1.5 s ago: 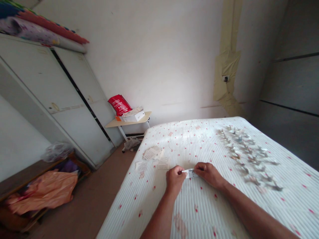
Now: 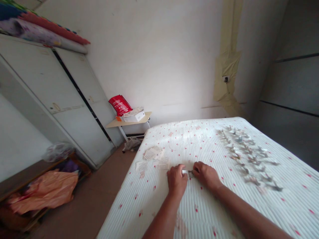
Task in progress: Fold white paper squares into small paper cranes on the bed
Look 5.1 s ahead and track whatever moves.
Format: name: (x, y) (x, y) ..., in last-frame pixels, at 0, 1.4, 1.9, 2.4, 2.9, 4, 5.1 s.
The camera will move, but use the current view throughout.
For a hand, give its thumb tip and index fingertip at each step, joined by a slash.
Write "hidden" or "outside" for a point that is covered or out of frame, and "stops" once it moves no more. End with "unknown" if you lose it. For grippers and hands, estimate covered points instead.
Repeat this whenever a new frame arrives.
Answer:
left hand: (183, 174)/(185, 167) (186, 178)/(186, 174) (186, 178)/(186, 174) (188, 175)/(186, 174) (187, 176)/(184, 174) (180, 178)/(181, 174) (182, 178)/(182, 174)

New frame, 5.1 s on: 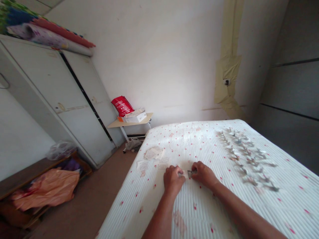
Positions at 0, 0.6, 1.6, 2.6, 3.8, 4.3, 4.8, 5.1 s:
left hand: (182, 177)/(181, 174) (179, 178)/(181, 174) (180, 179)/(182, 168) (185, 174)/(185, 171) (179, 171)/(177, 163) (177, 171)/(177, 165) (176, 173)/(179, 168) (176, 185)/(184, 180)
right hand: (196, 174)/(193, 171) (201, 174)/(194, 171) (196, 177)/(193, 178) (189, 173)/(190, 174) (194, 180)/(188, 161) (197, 184)/(186, 175) (193, 181)/(189, 184) (192, 179)/(190, 182)

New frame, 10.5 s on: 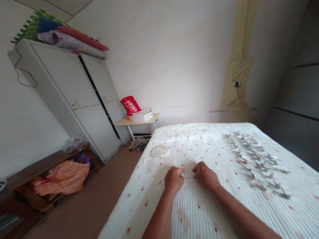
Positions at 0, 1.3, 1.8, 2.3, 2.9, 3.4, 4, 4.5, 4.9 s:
right hand: (198, 173)/(195, 172) (201, 173)/(195, 166) (196, 176)/(194, 168) (196, 177)/(194, 169) (198, 176)/(192, 169) (197, 176)/(194, 173) (195, 173)/(191, 174) (196, 171)/(193, 172) (196, 170)/(193, 171)

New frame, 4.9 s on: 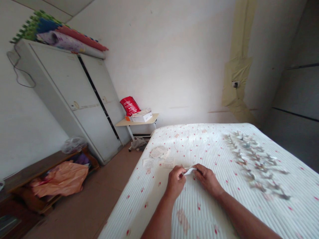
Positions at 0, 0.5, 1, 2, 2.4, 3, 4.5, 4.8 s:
left hand: (182, 178)/(188, 174) (182, 174)/(185, 173) (181, 177)/(188, 174) (180, 176)/(183, 161) (182, 180)/(189, 173) (182, 175)/(187, 172) (183, 177)/(188, 175) (184, 178)/(190, 176)

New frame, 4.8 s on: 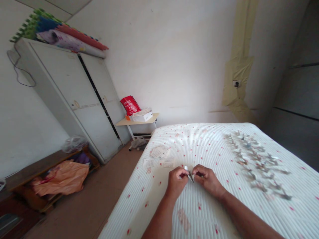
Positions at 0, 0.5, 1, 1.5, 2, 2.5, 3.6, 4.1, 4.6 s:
left hand: (184, 177)/(190, 176) (187, 178)/(190, 176) (186, 171)/(186, 176) (186, 171)/(186, 174) (185, 174)/(188, 173) (188, 176)/(190, 173) (190, 177)/(191, 176) (189, 174)/(190, 175) (184, 172)/(182, 162)

